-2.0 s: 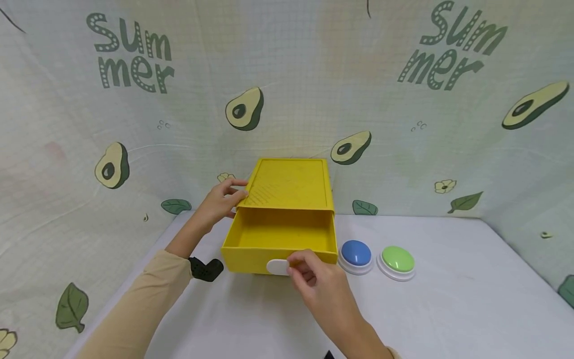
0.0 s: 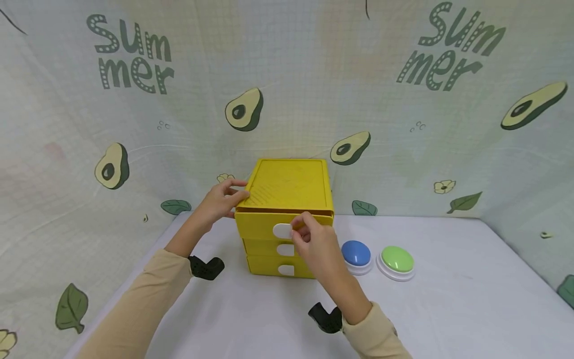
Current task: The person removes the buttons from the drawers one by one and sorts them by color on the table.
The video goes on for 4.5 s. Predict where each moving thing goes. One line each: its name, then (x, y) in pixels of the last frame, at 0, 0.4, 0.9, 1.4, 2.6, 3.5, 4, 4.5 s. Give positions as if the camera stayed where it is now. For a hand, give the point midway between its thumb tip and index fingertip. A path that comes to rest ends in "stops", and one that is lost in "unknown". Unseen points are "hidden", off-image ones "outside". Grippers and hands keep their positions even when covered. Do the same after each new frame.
right hand: (292, 233) (292, 228) (292, 226) (293, 226) (295, 254) (293, 253) (294, 255) (293, 261)

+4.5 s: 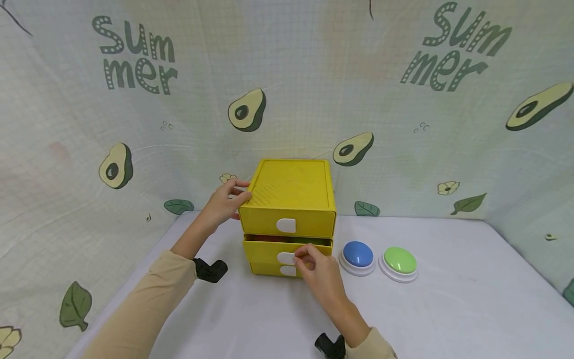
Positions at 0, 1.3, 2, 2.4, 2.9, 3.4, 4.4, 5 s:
yellow drawer with white handle: (287, 252) (285, 265) (285, 269) stops
right hand: (296, 262) (293, 287) (292, 297) (291, 303) (290, 307) (310, 284) (310, 275) (308, 279)

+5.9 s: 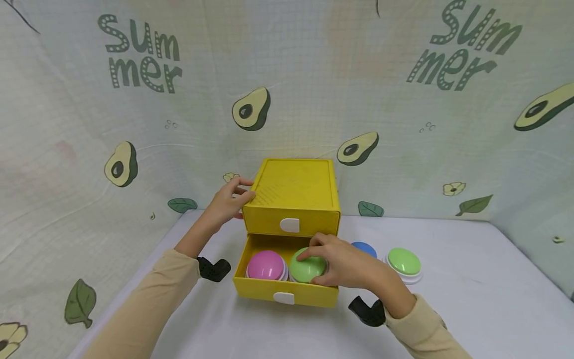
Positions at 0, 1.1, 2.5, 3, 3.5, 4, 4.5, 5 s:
green button with white base: (309, 265) (336, 256) (398, 289) (406, 298) (410, 300) (413, 303) stops
right hand: (307, 277) (338, 263) (400, 292) (409, 301) (413, 303) (414, 305) stops

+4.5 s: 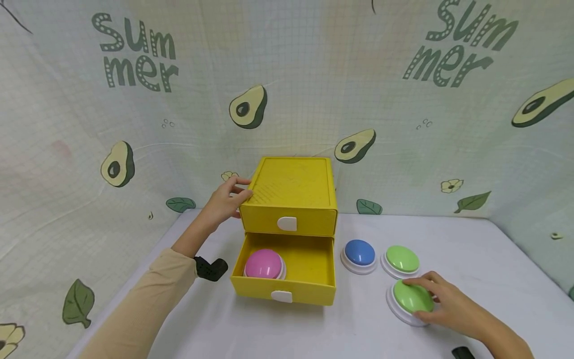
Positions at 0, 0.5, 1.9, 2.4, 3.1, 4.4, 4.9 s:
right hand: (413, 305) (414, 304) (328, 269) (295, 264) (271, 262) (266, 270) (268, 268)

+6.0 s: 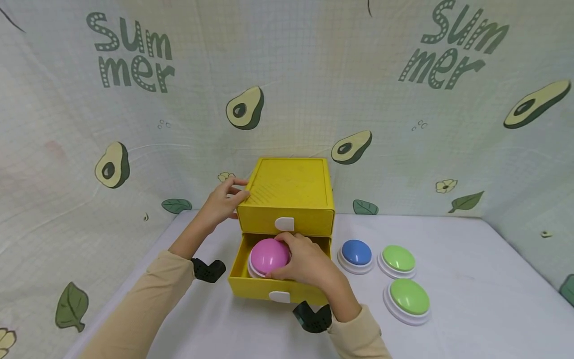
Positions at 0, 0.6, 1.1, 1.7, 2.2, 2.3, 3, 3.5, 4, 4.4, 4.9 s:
pink button with white base: (269, 258) (278, 254) (302, 250) (349, 246) (385, 240) (394, 238) (435, 244) (441, 254) (440, 263) (443, 267) (443, 267)
right hand: (271, 261) (279, 253) (305, 252) (357, 247) (395, 242) (403, 240) (447, 245) (455, 254) (456, 263) (458, 266) (458, 267)

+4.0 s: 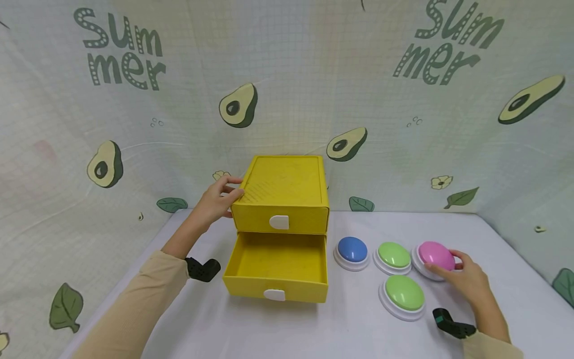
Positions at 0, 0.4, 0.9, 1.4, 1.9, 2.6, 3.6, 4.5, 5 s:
right hand: (450, 259) (453, 262) (453, 263) (453, 263) (454, 262) (454, 262) (434, 235) (323, 277) (281, 309)

